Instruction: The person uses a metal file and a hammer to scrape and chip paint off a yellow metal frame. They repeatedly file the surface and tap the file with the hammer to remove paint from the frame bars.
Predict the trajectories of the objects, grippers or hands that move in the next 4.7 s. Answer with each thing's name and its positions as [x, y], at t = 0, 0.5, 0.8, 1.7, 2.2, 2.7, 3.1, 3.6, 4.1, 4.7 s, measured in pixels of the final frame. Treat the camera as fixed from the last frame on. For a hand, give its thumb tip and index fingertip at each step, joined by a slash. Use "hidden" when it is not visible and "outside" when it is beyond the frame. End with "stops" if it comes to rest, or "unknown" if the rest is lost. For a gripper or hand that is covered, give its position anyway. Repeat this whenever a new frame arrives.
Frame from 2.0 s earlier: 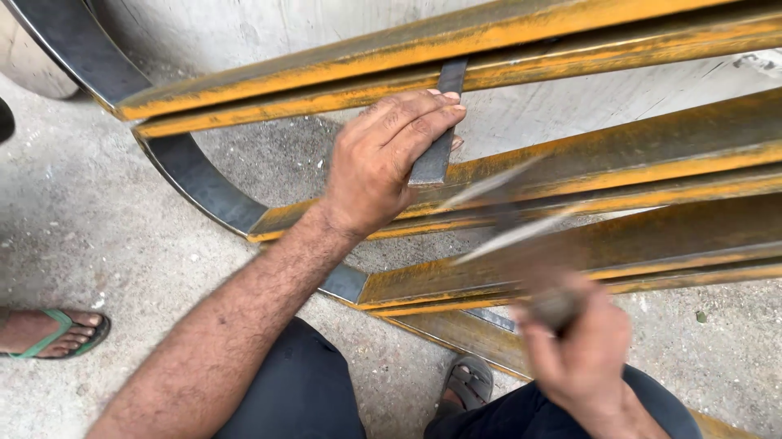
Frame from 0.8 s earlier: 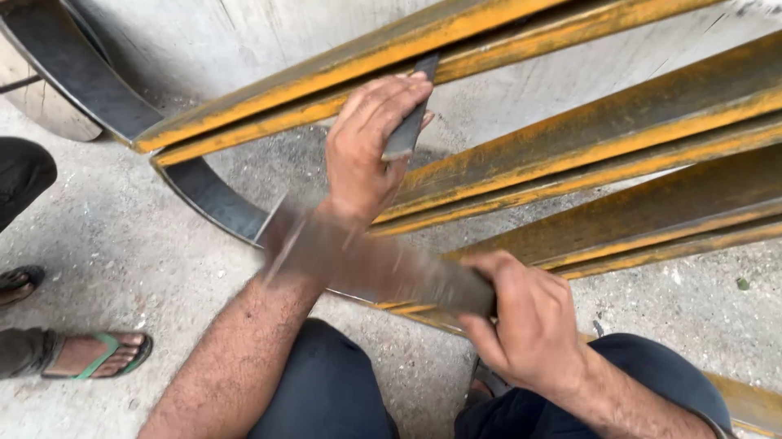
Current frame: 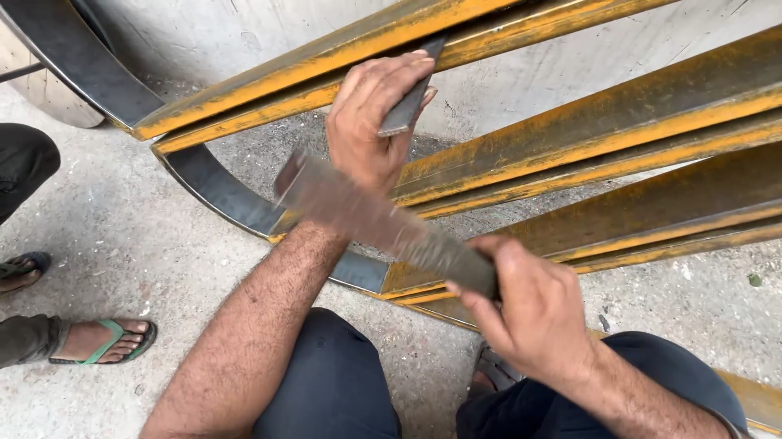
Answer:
flat metal file: [413, 90] [419, 89] [422, 89] [398, 119] [413, 132] [411, 117] [411, 114] [413, 107] [407, 101] [375, 90]
rusty rectangular steel tube: [393, 232] [386, 238] [411, 170] [414, 234] [395, 262] [398, 289] [399, 212] [409, 233] [401, 264] [433, 197]
left hand: [435, 92]/[429, 63] [437, 92]/[434, 60] [437, 92]/[432, 60] [406, 128]/[401, 94] [422, 152]/[424, 119] [413, 145]/[422, 99] [405, 130]/[421, 93] [389, 136]/[419, 87] [408, 120]/[411, 81] [370, 111]/[376, 73]
right hand: [463, 271]/[491, 239] [450, 291]/[467, 253] [451, 273]/[469, 240] [461, 316]/[480, 280] [454, 340]/[467, 290] [456, 295]/[478, 261] [467, 292]/[479, 255] [459, 290]/[481, 255] [455, 278]/[483, 247] [462, 285]/[485, 259]

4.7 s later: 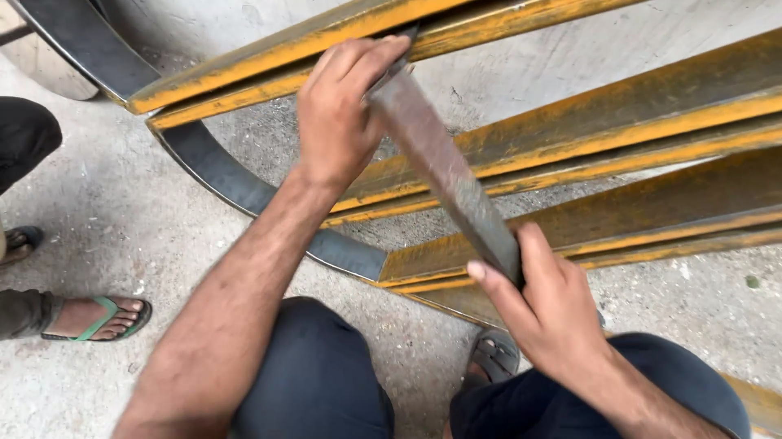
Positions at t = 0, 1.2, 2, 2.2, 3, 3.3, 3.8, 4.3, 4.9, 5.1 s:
flat metal file: [393, 63] [416, 90] [411, 71] [404, 79] [384, 70] [414, 83] [430, 84] [431, 79] [411, 81] [406, 93]
rusty rectangular steel tube: [450, 177] [403, 239] [390, 210] [408, 212] [410, 189] [402, 194] [427, 156] [421, 162] [416, 213] [413, 206]
left hand: [388, 87]/[396, 45] [421, 108]/[427, 72] [420, 81]/[422, 49] [409, 90]/[416, 46] [380, 101]/[374, 78] [414, 104]/[425, 62] [443, 86]/[442, 51] [440, 84]/[443, 51] [425, 82]/[425, 46] [425, 100]/[421, 69]
right hand: [477, 267]/[500, 242] [464, 295]/[485, 258] [452, 270]/[477, 237] [466, 243]/[498, 220] [453, 273]/[478, 245] [456, 276]/[479, 244] [481, 248]/[504, 216] [472, 232]/[506, 207] [467, 268]/[494, 242] [463, 279]/[486, 252]

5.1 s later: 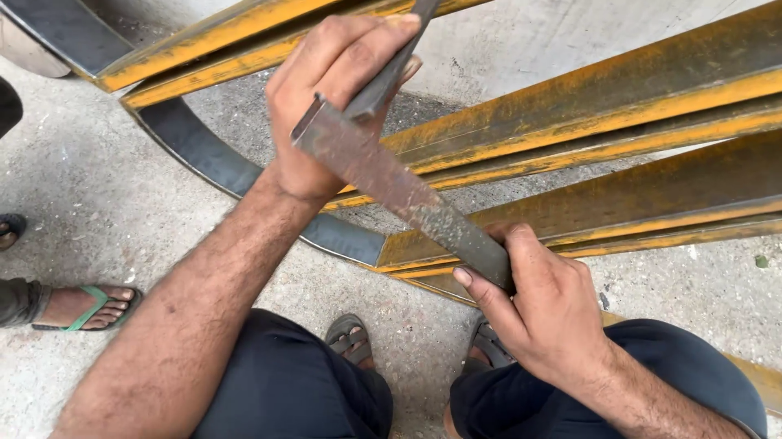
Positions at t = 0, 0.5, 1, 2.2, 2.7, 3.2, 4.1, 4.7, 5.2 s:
flat metal file: [396, 61] [431, 62] [429, 58] [407, 64] [426, 61] [417, 47] [395, 70] [438, 93] [465, 78]
rusty rectangular steel tube: [406, 195] [392, 308] [409, 233] [417, 185] [403, 254] [427, 195] [435, 185] [386, 234] [448, 146]
left hand: [418, 70]/[414, 29] [428, 76]/[446, 21] [436, 68]/[443, 18] [427, 67]/[421, 20] [427, 83]/[436, 19] [419, 59]/[428, 2] [402, 70]/[404, 28] [414, 119]/[439, 55] [455, 84]/[479, 27]
right hand: [464, 276]/[490, 246] [475, 295]/[496, 261] [479, 250]/[509, 221] [472, 276]/[503, 244] [481, 247]/[510, 217] [480, 236]/[518, 211] [477, 268]/[512, 240] [475, 307]/[500, 265] [500, 266]/[527, 234]

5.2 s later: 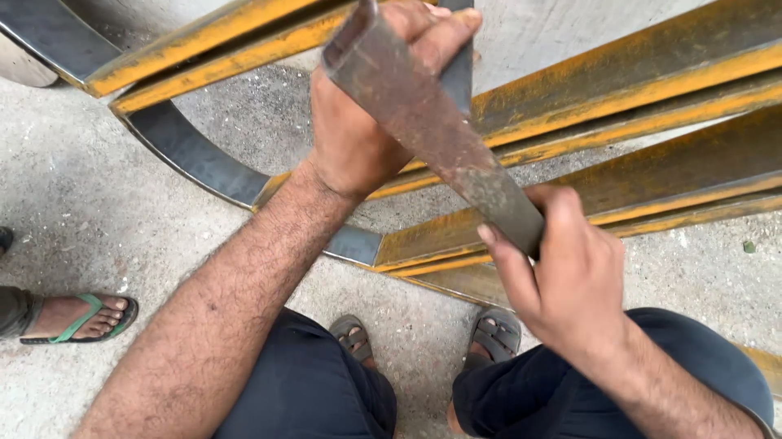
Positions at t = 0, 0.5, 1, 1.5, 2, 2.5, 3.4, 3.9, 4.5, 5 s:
flat metal file: [458, 67] [404, 74] [383, 72] [360, 70] [392, 49] [410, 68] [168, 87] [415, 148] [268, 37] [469, 44]
rusty rectangular steel tube: [442, 137] [477, 107] [466, 101] [434, 197] [384, 200] [426, 253] [736, 184] [677, 175] [673, 165] [685, 201]
left hand: [448, 74]/[472, 15] [429, 73]/[426, 16] [410, 44]/outside [361, 94]/[363, 56] [402, 99]/[398, 55] [428, 90]/[427, 30] [245, 92]/[245, 51] [435, 154]/[446, 126] [308, 9]/[326, 12] [512, 27]/[468, 56]
right hand: [497, 254]/[523, 221] [503, 230]/[547, 198] [498, 217]/[537, 190] [480, 290]/[515, 263] [471, 313]/[485, 256] [496, 286]/[524, 243] [670, 225]/[667, 221] [601, 234]/[605, 220] [600, 230]/[605, 218] [615, 254]/[627, 246]

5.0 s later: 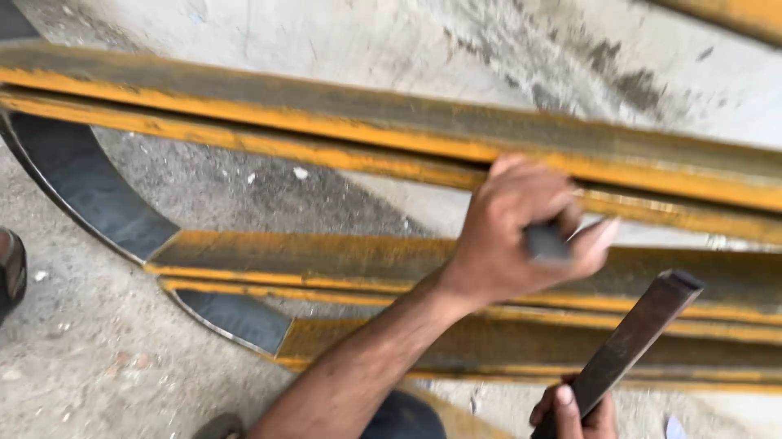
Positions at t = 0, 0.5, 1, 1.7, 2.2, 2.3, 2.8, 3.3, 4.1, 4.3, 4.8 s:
flat metal file: [545, 240] [577, 274] [423, 200] [374, 216] [367, 206] [397, 221] [303, 212] [183, 161] [490, 226] [411, 214] [560, 257]
rusty rectangular steel tube: [623, 354] [622, 345] [655, 344] hidden hidden hidden [609, 344] [648, 339] [682, 356] [690, 355] [707, 378]
left hand: [591, 246]/[540, 248] [616, 250]/[570, 262] [485, 200]/[469, 210] [415, 190]/[400, 215] [370, 178]/[366, 197] [406, 188]/[399, 203] [313, 175]/[310, 175] [229, 128]/[233, 160] [507, 205]/[490, 226] [453, 183]/[441, 211] [540, 300]/[484, 331]
right hand: [568, 391]/[574, 383] [556, 381]/[562, 372] [578, 388]/[583, 373] unknown

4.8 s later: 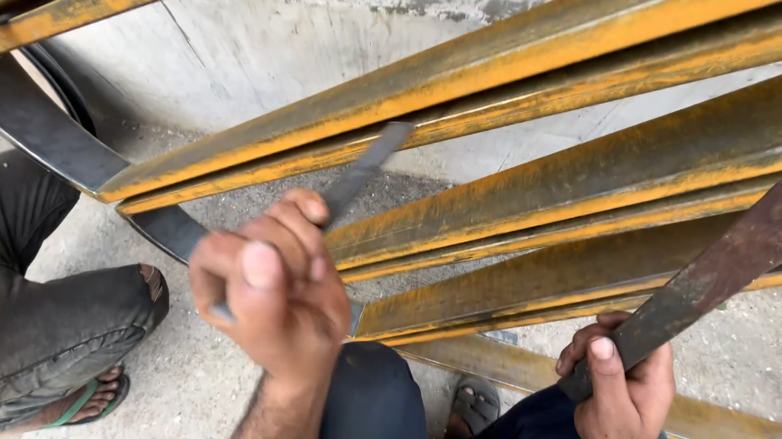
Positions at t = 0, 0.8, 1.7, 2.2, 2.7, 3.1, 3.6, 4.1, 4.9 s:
flat metal file: [332, 205] outside outside outside [530, 174] outside [697, 165] hidden hidden
rusty rectangular steel tube: [690, 296] outside [765, 298] outside outside [781, 353] [724, 355] [687, 360] hidden
left hand: [275, 244]/[280, 278] outside outside outside [636, 156]/[576, 177] outside [752, 149]/[712, 131] [694, 170]/[656, 158] unknown
right hand: [601, 341]/[609, 323] [683, 312]/[692, 302] [687, 302]/[683, 298] [710, 319]/[712, 305] [714, 329]/[706, 322] [716, 334]/[710, 337] [705, 345]/[704, 341] [701, 351]/[691, 346] unknown

